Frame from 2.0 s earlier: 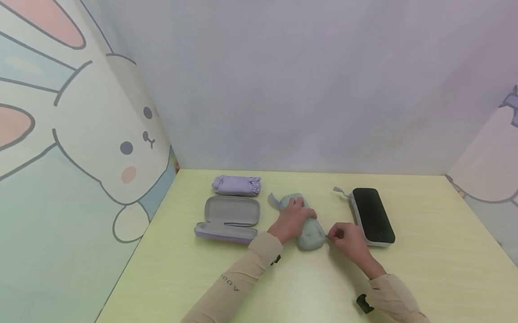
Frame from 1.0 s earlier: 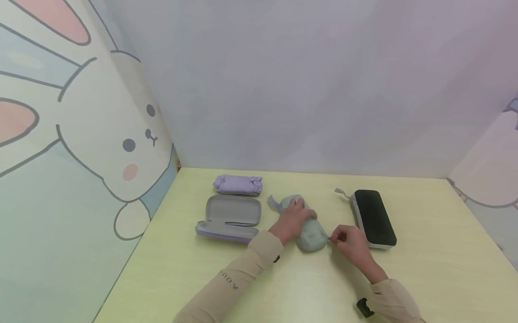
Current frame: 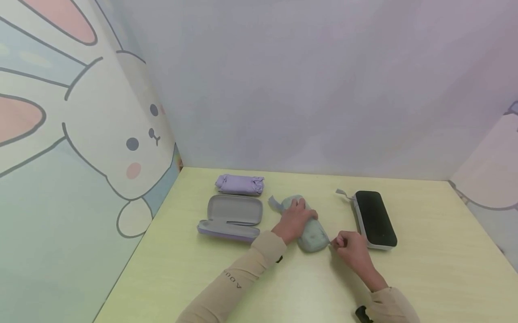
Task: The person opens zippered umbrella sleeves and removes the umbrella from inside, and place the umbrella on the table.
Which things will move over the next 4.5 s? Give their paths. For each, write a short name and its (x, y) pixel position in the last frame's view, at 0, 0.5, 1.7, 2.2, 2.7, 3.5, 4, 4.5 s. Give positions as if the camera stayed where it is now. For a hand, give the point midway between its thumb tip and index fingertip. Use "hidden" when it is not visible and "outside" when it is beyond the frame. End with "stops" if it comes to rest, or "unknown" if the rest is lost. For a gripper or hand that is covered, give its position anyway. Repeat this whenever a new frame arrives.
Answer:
left hand: (313, 220) (310, 227) (311, 229) (308, 222) (293, 212) (294, 215) stops

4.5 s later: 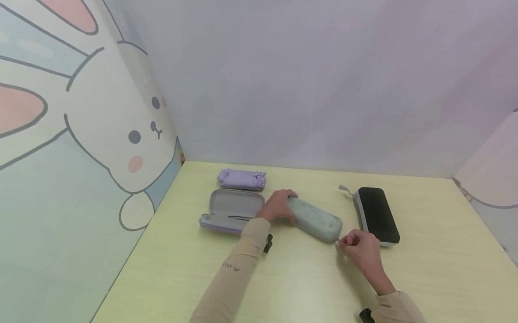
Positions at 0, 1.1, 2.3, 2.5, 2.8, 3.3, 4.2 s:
right hand: (348, 249) (345, 250) (340, 247) (339, 247) (337, 246) (329, 242) (320, 239)

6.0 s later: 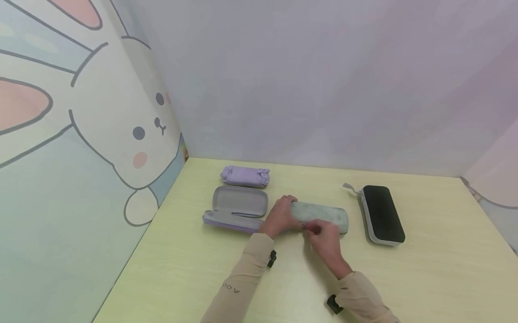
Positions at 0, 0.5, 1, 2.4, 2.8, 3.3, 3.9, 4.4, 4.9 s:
pale green zippered umbrella case: (317, 217) (318, 216) (321, 219) (315, 236) (315, 236) (315, 233) (314, 231) stops
light blue folded umbrella: hidden hidden hidden (315, 216) (315, 216) (315, 214) (314, 212) (315, 207) (317, 189)
left hand: (302, 216) (302, 216) (307, 216) (297, 253) (296, 258) (297, 258) (294, 256) stops
right hand: (308, 232) (309, 233) (320, 231) (334, 223) (333, 224) (333, 218) (334, 222) (338, 217) (339, 200)

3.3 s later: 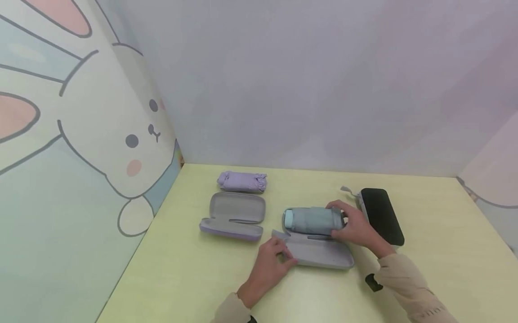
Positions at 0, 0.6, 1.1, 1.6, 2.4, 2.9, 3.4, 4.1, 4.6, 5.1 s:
pale green zippered umbrella case: (314, 239) (312, 237) (310, 235) (310, 234) (309, 233) stops
light blue folded umbrella: (313, 220) (312, 219) (313, 214) (314, 196) (306, 182) (307, 183) stops
left hand: (296, 265) (294, 263) (293, 263) (292, 263) (290, 260) (289, 260) (290, 258) (299, 246) (327, 233) (357, 227)
right hand: (332, 223) (333, 227) (336, 222) (338, 205) (327, 187) (325, 185) (329, 184) (336, 185) (358, 180) (374, 179)

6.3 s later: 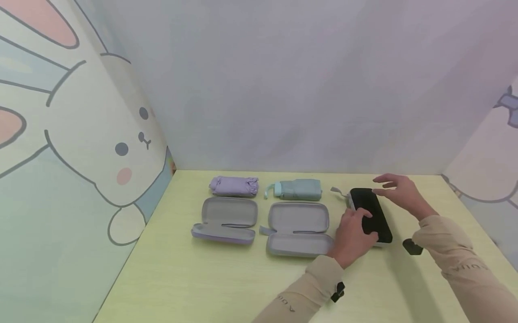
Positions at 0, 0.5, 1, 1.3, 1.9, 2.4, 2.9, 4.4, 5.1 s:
left hand: (378, 228) (388, 227) (393, 229) (389, 229) (379, 228) (378, 225) (373, 223) (369, 224) (368, 224)
right hand: (378, 186) (379, 188) (382, 190) (386, 190) (393, 193) (396, 199) (392, 201) (400, 208) (402, 209)

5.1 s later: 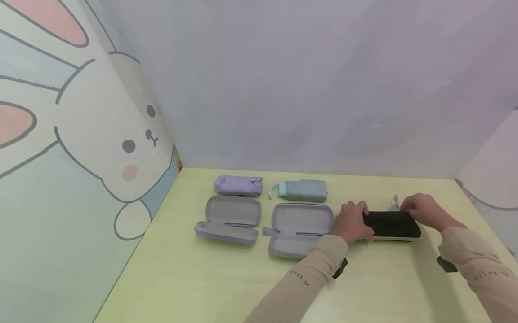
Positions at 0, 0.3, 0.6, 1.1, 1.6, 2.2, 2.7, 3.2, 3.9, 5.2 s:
right hand: (410, 214) (412, 215) (416, 217) (418, 219) (424, 224) (427, 230) (430, 238) (432, 244) (431, 245) (425, 251)

